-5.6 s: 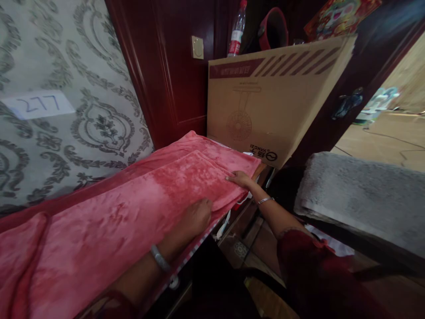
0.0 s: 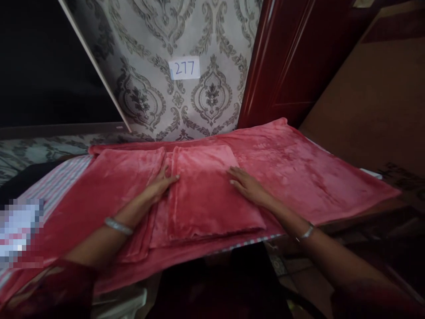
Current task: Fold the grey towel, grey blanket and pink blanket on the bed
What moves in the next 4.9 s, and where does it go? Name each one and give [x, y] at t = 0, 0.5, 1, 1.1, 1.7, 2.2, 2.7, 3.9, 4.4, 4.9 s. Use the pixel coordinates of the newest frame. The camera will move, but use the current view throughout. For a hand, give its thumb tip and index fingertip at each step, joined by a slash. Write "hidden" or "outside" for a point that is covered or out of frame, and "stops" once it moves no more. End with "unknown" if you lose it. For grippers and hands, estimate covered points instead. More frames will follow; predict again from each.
pink fleece blanket: [163, 197] [158, 198] [154, 199] [154, 199] [161, 203] [161, 203] [159, 200] hidden [167, 194] [168, 206]
right hand: [228, 181]/[225, 171] [245, 227]/[230, 208] [253, 226]/[231, 206] [253, 226]/[232, 206] [245, 227]/[247, 197] [248, 222]/[251, 192] [258, 229]/[255, 199] [261, 201]/[252, 185] [210, 160]/[213, 152] [212, 162]/[214, 154]

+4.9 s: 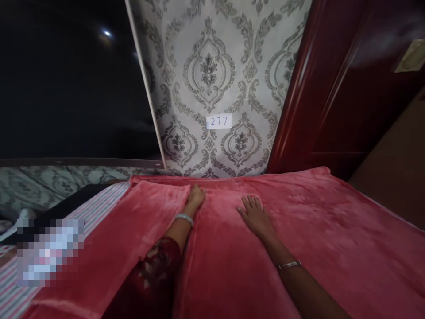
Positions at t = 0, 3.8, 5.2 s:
pink fleece blanket: [186, 253] hidden [227, 230]

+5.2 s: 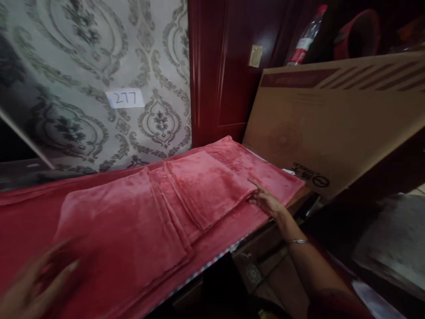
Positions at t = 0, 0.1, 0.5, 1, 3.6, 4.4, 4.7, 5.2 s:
pink fleece blanket: [156, 213] [157, 209] [160, 205] [160, 202] [165, 205] [108, 238] [119, 236] [123, 240]
right hand: [253, 196]/[247, 179] [251, 197]/[247, 179] [246, 195]/[246, 180] [248, 191]/[245, 184] [247, 190]/[249, 186] [140, 218]/[112, 189] outside outside

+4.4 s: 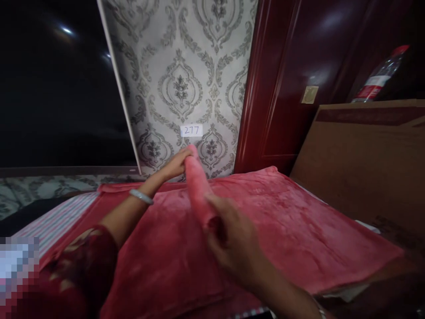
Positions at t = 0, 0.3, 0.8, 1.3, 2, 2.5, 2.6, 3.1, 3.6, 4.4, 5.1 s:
pink fleece blanket: [179, 235] [176, 236] [177, 241] [179, 243] [199, 234] [236, 246] [246, 248] [216, 223] [200, 236] [197, 234] [201, 235]
left hand: [190, 167]/[195, 162] [149, 195]/[151, 191] [147, 207]/[144, 196] [146, 199]/[144, 200] [139, 206]/[136, 195] [153, 233]/[158, 210] [154, 227]/[160, 215] [137, 181]/[132, 175] [128, 274]/[140, 257] [140, 244]/[136, 247] [148, 254]/[148, 253]
right hand: [212, 225]/[202, 198] [127, 303]/[112, 280] [119, 311]/[106, 294] outside/[106, 296] unknown

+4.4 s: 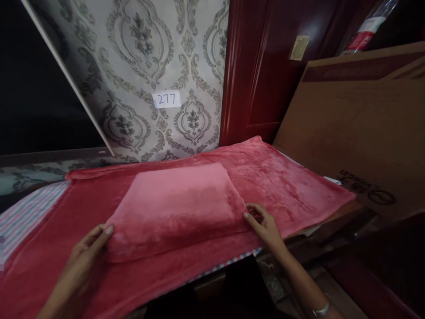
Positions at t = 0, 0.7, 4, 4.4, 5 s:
pink fleece blanket: [179, 208] [184, 209] [186, 221] [185, 222] [178, 220]
left hand: [117, 227]/[116, 230] [129, 234]/[131, 234] unknown
right hand: [244, 212]/[243, 208] [239, 215]/[239, 207] [222, 168]/[225, 174] [222, 169]/[225, 176] [223, 187]/[221, 176]

